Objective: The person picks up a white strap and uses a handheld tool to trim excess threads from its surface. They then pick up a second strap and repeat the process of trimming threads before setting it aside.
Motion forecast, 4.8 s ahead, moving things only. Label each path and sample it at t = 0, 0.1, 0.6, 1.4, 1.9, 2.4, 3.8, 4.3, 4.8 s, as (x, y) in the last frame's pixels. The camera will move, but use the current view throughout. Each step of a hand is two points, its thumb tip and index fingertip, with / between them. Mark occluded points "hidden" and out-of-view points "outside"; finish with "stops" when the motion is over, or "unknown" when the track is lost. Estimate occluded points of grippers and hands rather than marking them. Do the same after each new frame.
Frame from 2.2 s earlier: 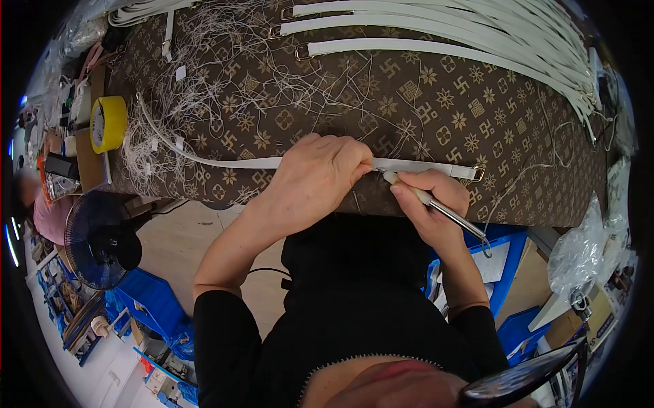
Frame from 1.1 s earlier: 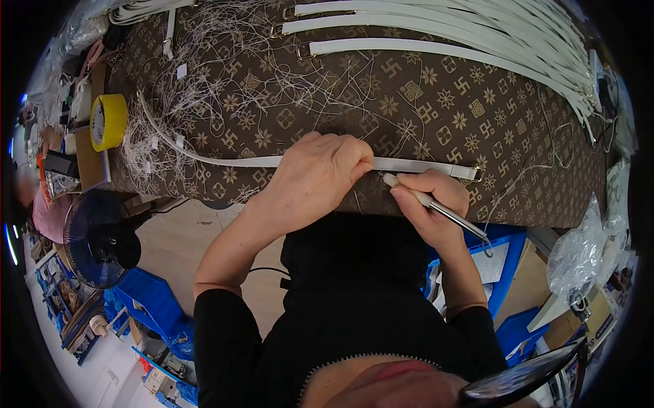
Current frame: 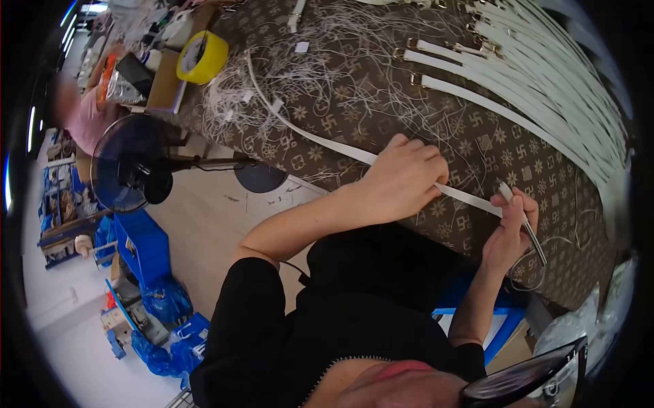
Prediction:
white strap with metal buckles: (366, 157) (361, 156) (401, 149) (419, 172) (425, 176) (423, 175) (412, 171) stops
metal thread-trimming tool with white grip: (523, 220) (523, 220) (523, 222) (520, 235) (521, 237) (514, 241) (490, 246) stops
left hand: (434, 189)/(434, 181) (428, 191)/(429, 181) (319, 121)/(318, 109) (434, 193)/(450, 177) (458, 195)/(468, 192) (457, 200)/(456, 194) unknown
right hand: (516, 200)/(512, 191) (514, 197)/(511, 188) (513, 196)/(513, 190) (509, 213)/(506, 204) (511, 217)/(509, 208) (500, 219)/(504, 210) (471, 218)/(477, 212) stops

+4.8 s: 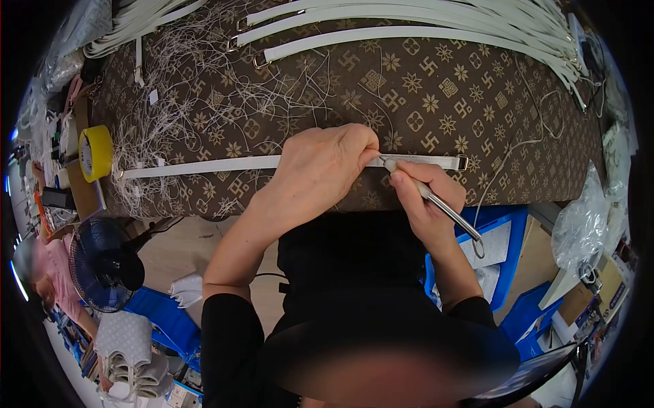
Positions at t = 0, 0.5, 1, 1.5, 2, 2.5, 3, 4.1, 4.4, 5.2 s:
white strap with metal buckles: (296, 162) (296, 162) (293, 160) (290, 161) (291, 162) (290, 162) (291, 161) (290, 161) (289, 159) (359, 112)
metal thread-trimming tool with white grip: (431, 197) (430, 197) (440, 197) (418, 192) (415, 191) (413, 192) (412, 193) (415, 194) (441, 184) (539, 179)
left hand: (373, 153)/(363, 148) (373, 153)/(363, 146) (340, 167)/(344, 145) (333, 163)/(331, 157) stops
right hand: (390, 177)/(399, 167) (392, 179)/(398, 169) (404, 179)/(404, 170) (374, 176)/(377, 165) (369, 176)/(374, 165) (368, 177)/(374, 165) (367, 178)/(373, 166) (373, 179)/(377, 167) (409, 168)/(406, 154) (539, 131)/(541, 110)

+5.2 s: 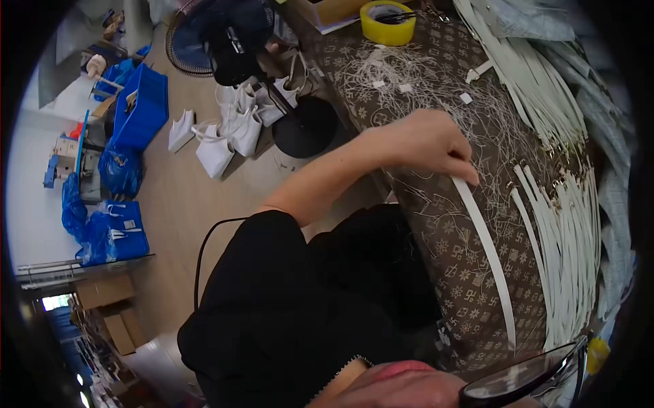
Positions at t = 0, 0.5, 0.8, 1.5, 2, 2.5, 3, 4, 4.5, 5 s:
white strap with metal buckles: (490, 255) (478, 245) (482, 252) (533, 267) stops
white strap with metal buckles: hidden hidden hidden hidden (517, 76) (566, 134) (549, 234) (489, 259) (484, 252) (491, 257)
metal thread-trimming tool with white grip: (513, 361) (521, 381) (522, 381) (541, 372) (541, 355) (544, 364) (530, 351) (504, 344) (499, 324) (509, 339)
left hand: (472, 186)/(454, 175) (434, 170)/(440, 164) (445, 168)/(451, 166) (524, 124)/(523, 118) (539, 99)/(527, 90) (586, 264)/(585, 237) (543, 325)/(542, 308) (482, 258)/(494, 251) (479, 278)/(491, 275) (479, 277)/(490, 275)
right hand: (536, 340)/(543, 334) (545, 361)/(548, 359) (543, 362)/(546, 361) (560, 356)/(566, 355) (563, 330)/(570, 326) (564, 346)/(571, 331) (550, 332)/(555, 327) (518, 324)/(523, 320) (508, 304)/(517, 303) (517, 320)/(523, 312)

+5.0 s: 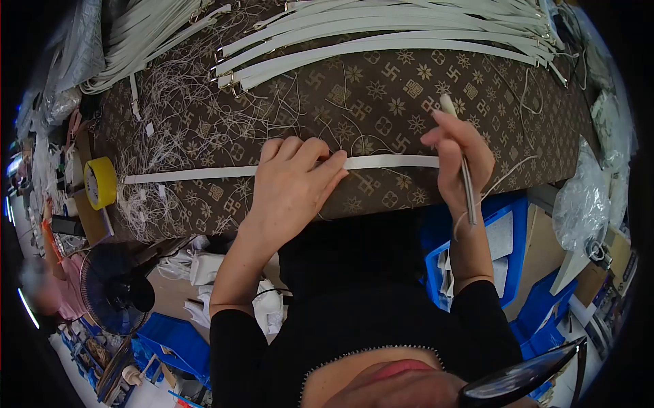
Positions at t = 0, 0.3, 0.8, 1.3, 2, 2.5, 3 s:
metal thread-trimming tool with white grip: (463, 163) (441, 170) (456, 167) (459, 159) (466, 162) (436, 210) (425, 205)
left hand: (339, 173)/(342, 158) (337, 173)/(341, 158) (339, 175)/(345, 158) (372, 179)/(376, 155) (362, 166)/(364, 160) (359, 161)/(360, 154) (362, 156)/(360, 151)
right hand: (440, 136)/(435, 113) (428, 154)/(407, 128) (442, 148)/(420, 128) (446, 139)/(420, 122) (462, 142)/(425, 122) (398, 197)/(405, 180) (390, 193)/(396, 177)

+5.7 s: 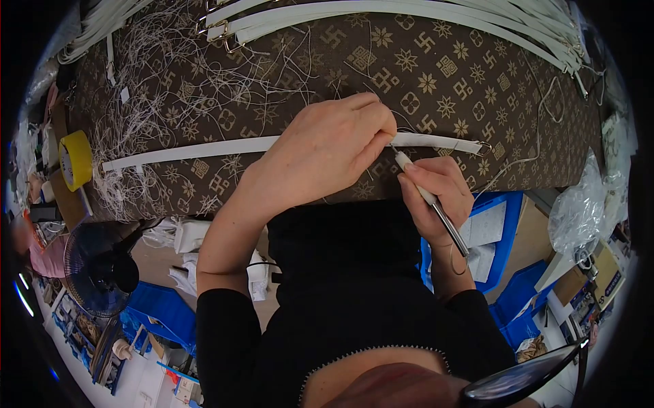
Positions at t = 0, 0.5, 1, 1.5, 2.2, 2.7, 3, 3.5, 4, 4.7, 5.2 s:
white strap with metal buckles: (281, 143) (287, 140) (283, 136) (285, 136) (278, 138) (277, 138) (277, 138) (283, 137) (298, 139) (294, 140) (282, 139)
metal thread-trimming tool with white grip: (432, 201) (462, 199) (461, 172) (433, 192) (427, 190) (426, 190) (425, 191) (478, 187) (480, 176) (466, 185) (431, 187)
left hand: (383, 137)/(376, 133) (361, 135)/(360, 99) (380, 139)/(368, 126) (361, 130)/(353, 125) (360, 129)/(349, 123) unknown
right hand: (399, 176)/(408, 165) (422, 182)/(434, 169) (427, 147)/(436, 129) (389, 171)/(398, 157) (385, 168)/(393, 157) (387, 168)/(393, 157) (386, 169)/(393, 157) (448, 181)/(452, 165) (454, 154)/(454, 133) (430, 162)/(440, 143) (388, 168)/(399, 154)

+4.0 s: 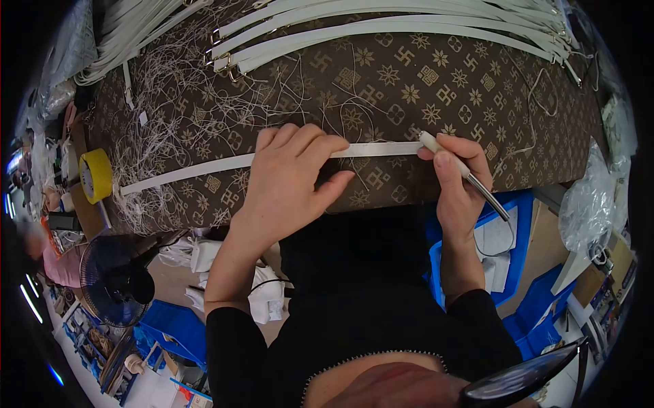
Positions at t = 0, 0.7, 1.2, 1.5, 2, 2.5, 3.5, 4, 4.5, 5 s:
white strap with metal buckles: (294, 154) (290, 155) (281, 155) stops
metal thread-trimming tool with white grip: (466, 174) (453, 184) (419, 190) (418, 190) (416, 191) stops
left hand: (341, 173)/(341, 156) (347, 146)/(340, 140) (351, 144)/(347, 139) (351, 144)/(349, 137) (352, 143)/(348, 139) (352, 144)/(348, 138) (351, 148)/(346, 140) (352, 146)/(346, 140) (353, 145)/(346, 139) (342, 141)/(337, 134)
right hand: (438, 156)/(437, 136) (416, 166)/(423, 148) (379, 176)/(387, 161) (378, 176)/(386, 162) (377, 176)/(384, 162) (377, 176)/(384, 161) (376, 177)/(382, 161) (375, 176)/(382, 162) (377, 176)/(382, 165) (369, 173)/(375, 158)

